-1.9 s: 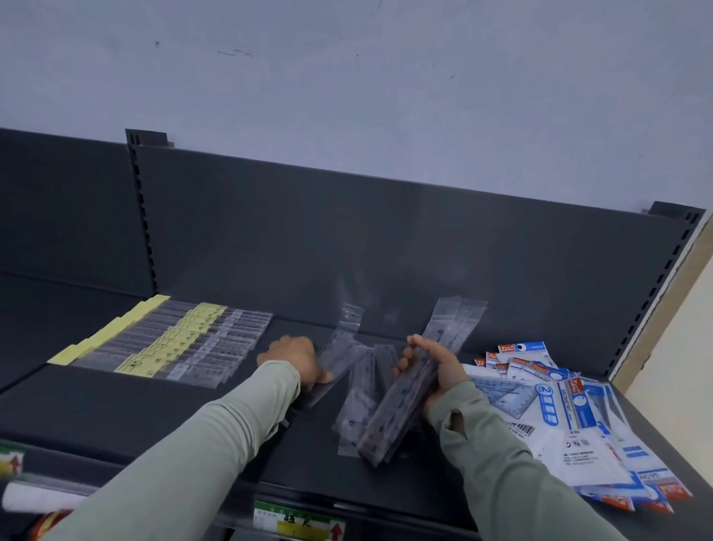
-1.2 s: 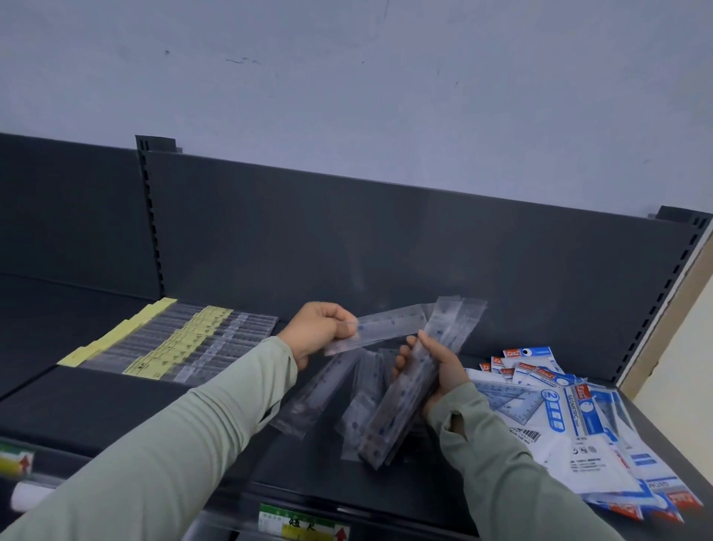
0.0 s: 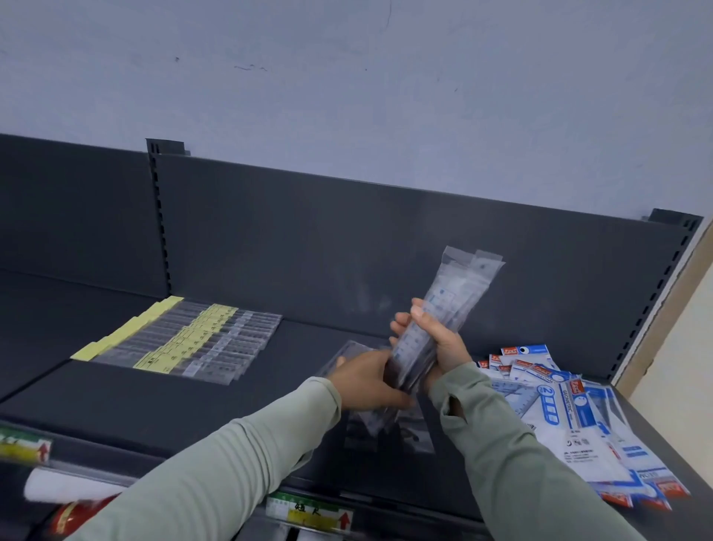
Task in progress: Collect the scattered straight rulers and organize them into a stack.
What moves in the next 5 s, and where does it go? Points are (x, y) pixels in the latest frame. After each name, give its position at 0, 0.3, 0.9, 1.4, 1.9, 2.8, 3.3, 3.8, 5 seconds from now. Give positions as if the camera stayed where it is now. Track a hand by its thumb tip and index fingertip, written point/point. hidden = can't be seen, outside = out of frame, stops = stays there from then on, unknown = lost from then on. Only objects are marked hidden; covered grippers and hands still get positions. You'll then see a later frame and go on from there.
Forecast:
bundle of clear straight rulers: (429, 332) (435, 334) (436, 354) (434, 354) (417, 366) (412, 369) (415, 375) (417, 380) (410, 379)
clear sleeved straight ruler: hidden hidden (345, 380) (358, 360) (383, 353) (385, 340) (408, 350) (398, 340) hidden
left hand: (417, 400)/(401, 381) (422, 389)/(409, 374) (355, 383)/(340, 383) (353, 365)/(356, 364) (383, 332)/(388, 327) (380, 323)/(386, 293) (391, 328)/(401, 294) (386, 332)/(394, 297) (333, 386)/(315, 361)
right hand: (398, 315)/(406, 303) (398, 341)/(402, 329) (405, 353)/(410, 344) (403, 351)/(408, 349) (408, 328)/(382, 347) (385, 363)/(372, 356) (396, 352)/(371, 343) (426, 322)/(381, 348) (388, 356)/(386, 360)

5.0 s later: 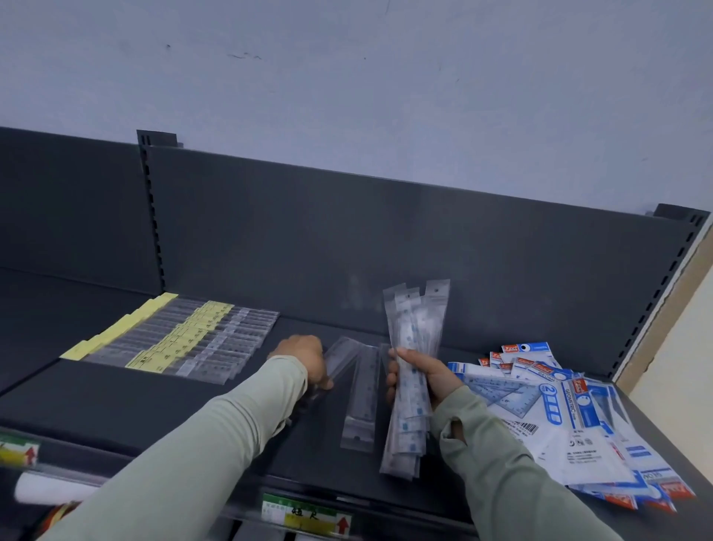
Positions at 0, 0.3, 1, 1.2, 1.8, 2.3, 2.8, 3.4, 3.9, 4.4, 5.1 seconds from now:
bundle of clear straight rulers: (410, 379) (415, 379) (412, 383) (408, 384) (414, 379) (430, 384) (432, 386) (420, 386) (438, 384) (446, 391) (428, 383)
clear sleeved straight ruler: (326, 370) (337, 368) (367, 349) (378, 353) (391, 356) (416, 361) hidden hidden hidden hidden hidden
clear sleeved straight ruler: (362, 399) (362, 399) (362, 399) (362, 399) (362, 399) (365, 394) (374, 333) (412, 363) (443, 372) hidden hidden
clear sleeved straight ruler: hidden hidden hidden hidden hidden hidden (400, 419) (400, 419) (400, 419) (397, 378) (395, 352)
left hand: (331, 385)/(312, 360) (328, 380)/(316, 365) (351, 332)/(370, 333) (377, 338)/(401, 335) (400, 345)/(385, 338) (373, 393)/(351, 375) (333, 343)/(343, 344) (395, 327)/(408, 321) (381, 355)/(394, 361) (369, 384)/(369, 386) (381, 290)/(383, 297)
right hand: (387, 355)/(385, 359) (394, 355)/(392, 360) (399, 339)/(379, 358) (400, 341)/(376, 350) (390, 358)/(380, 354) (414, 365)/(393, 362) (420, 358)/(413, 361) (408, 343)/(388, 356) (424, 365)/(416, 355) (427, 365)/(426, 366) (407, 367)/(397, 366)

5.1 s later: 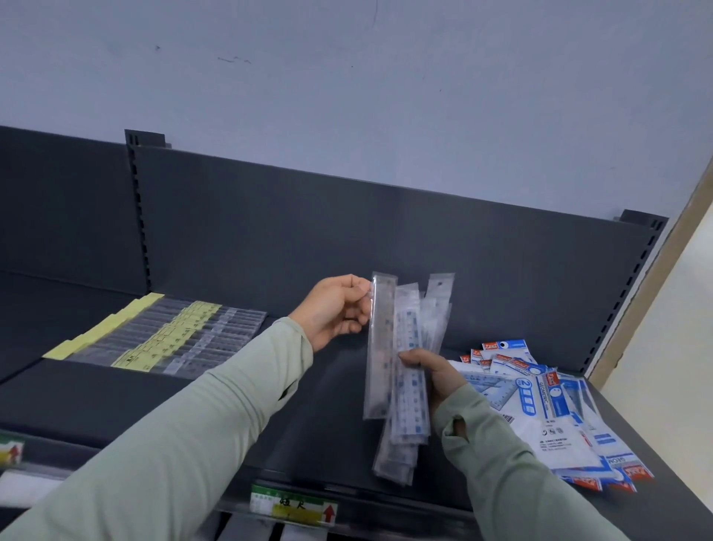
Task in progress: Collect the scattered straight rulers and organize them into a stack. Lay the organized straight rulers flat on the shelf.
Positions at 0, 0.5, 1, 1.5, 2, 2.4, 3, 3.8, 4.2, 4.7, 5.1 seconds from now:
bundle of clear straight rulers: (411, 377) (394, 388) (391, 382) (386, 380) (385, 381) (384, 379) (375, 372) (373, 352) (339, 382) (338, 371) (339, 371)
clear sleeved straight ruler: (380, 346) (344, 411) (342, 393) (347, 365) (353, 367) (356, 367) (353, 369) hidden hidden hidden hidden
left hand: (367, 288)/(369, 295) (348, 285)/(343, 308) (367, 361)/(357, 346) (353, 335)/(352, 308) (341, 329)/(356, 314) (351, 320)/(356, 322) (352, 289)/(344, 305) (333, 325)/(358, 252) (316, 391)/(325, 352) (329, 394)/(332, 361) (335, 388)/(338, 345)
right hand: (391, 362)/(382, 361) (376, 361)/(366, 365) (376, 359)/(370, 361) (370, 359)/(361, 363) (363, 367)/(359, 364) (361, 367)/(357, 361) (358, 368)/(352, 360) (348, 368)/(343, 356) (332, 411)/(330, 390) (330, 394)/(341, 362) (403, 332)/(395, 351)

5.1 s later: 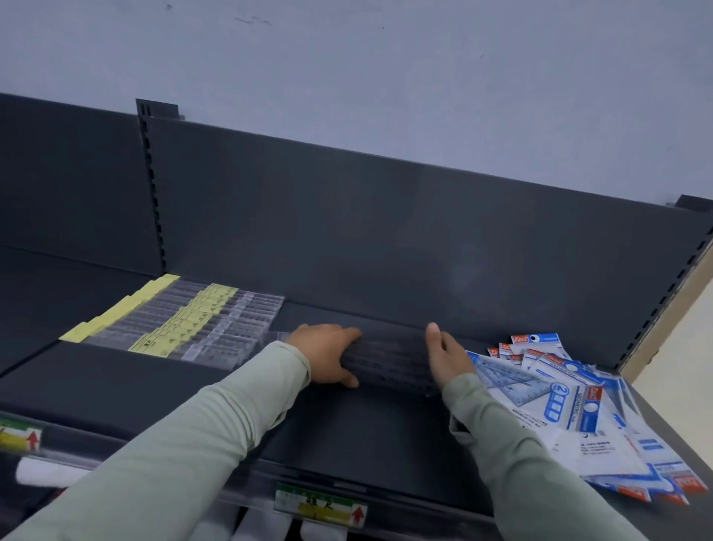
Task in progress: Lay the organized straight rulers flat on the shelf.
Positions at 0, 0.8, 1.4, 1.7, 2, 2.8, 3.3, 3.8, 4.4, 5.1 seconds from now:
bundle of clear straight rulers: (362, 361) (358, 359) (349, 352) (349, 348) (351, 345) (352, 322) (351, 326) (353, 330) (352, 334) (350, 337)
left hand: (358, 379)/(361, 335) (361, 383)/(350, 327) (353, 362)/(329, 324) (351, 361)/(337, 320) (334, 355)/(328, 325) (337, 324)/(336, 293) (344, 338)/(339, 303) (351, 348)/(349, 315) (344, 337)/(339, 311) (350, 351)/(336, 313)
right hand: (432, 323)/(422, 342) (418, 350)/(411, 339) (409, 346)/(408, 332) (407, 349)/(406, 332) (390, 362)/(400, 332) (390, 331)/(403, 311) (395, 333)/(397, 315) (391, 342)/(399, 320) (387, 344)/(396, 329) (369, 346)/(382, 325)

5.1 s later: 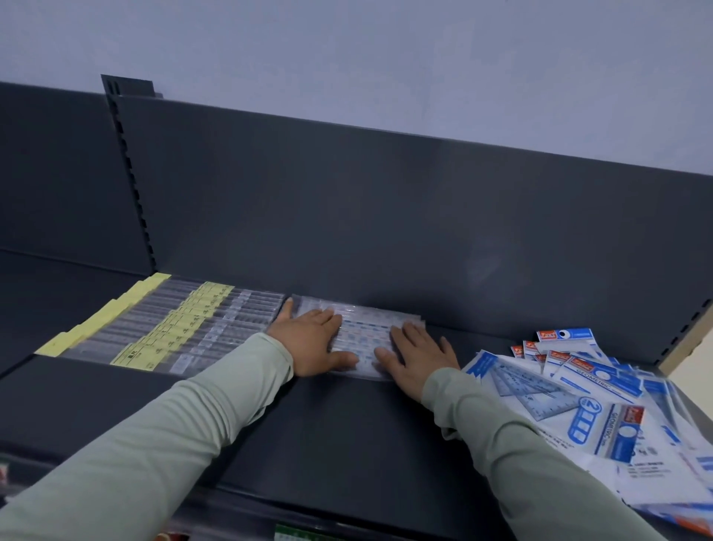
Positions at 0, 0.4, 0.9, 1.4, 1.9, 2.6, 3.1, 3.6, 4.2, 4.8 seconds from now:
bundle of clear straight rulers: (356, 339) (352, 342) (351, 348) (347, 358) (349, 357) (347, 360) (346, 366) stops
left hand: (357, 357)/(341, 312) (346, 365)/(331, 316) (340, 373)/(336, 329) (351, 431)/(332, 358) (332, 363)/(321, 327) (340, 388)/(325, 333) (317, 398)/(327, 357) (342, 361)/(333, 314) (345, 345)/(333, 308) (346, 348)/(329, 327)
right hand: (379, 349)/(393, 323) (379, 365)/(395, 332) (381, 379)/(397, 341) (377, 418)/(396, 367) (399, 371)/(423, 342) (378, 396)/(395, 355) (373, 449)/(388, 380) (382, 368)/(401, 334) (378, 344)/(395, 328) (380, 344)/(394, 329)

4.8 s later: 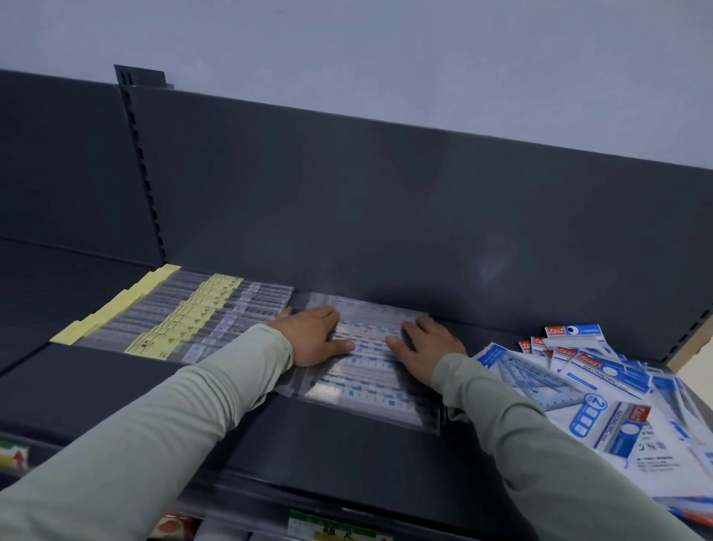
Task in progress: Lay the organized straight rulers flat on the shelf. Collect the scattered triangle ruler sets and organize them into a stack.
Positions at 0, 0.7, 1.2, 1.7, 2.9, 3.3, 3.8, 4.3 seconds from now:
blue and white triangle ruler pack: (559, 402) (559, 402) (559, 402) (559, 402) (564, 393) (564, 400) (592, 421) (641, 354)
left hand: (356, 341)/(338, 320) (340, 377)/(342, 330) (333, 390)/(336, 340) (334, 362)/(321, 327) (388, 339)/(385, 314) (495, 405)/(502, 372) (546, 418)/(545, 391) (602, 358)/(619, 359)
right hand: (389, 337)/(403, 323) (394, 385)/(404, 342) (397, 393)/(411, 349) (403, 373)/(427, 334) (471, 371)/(480, 342) (541, 437)/(557, 394) (619, 412)/(588, 381) (617, 386)/(610, 364)

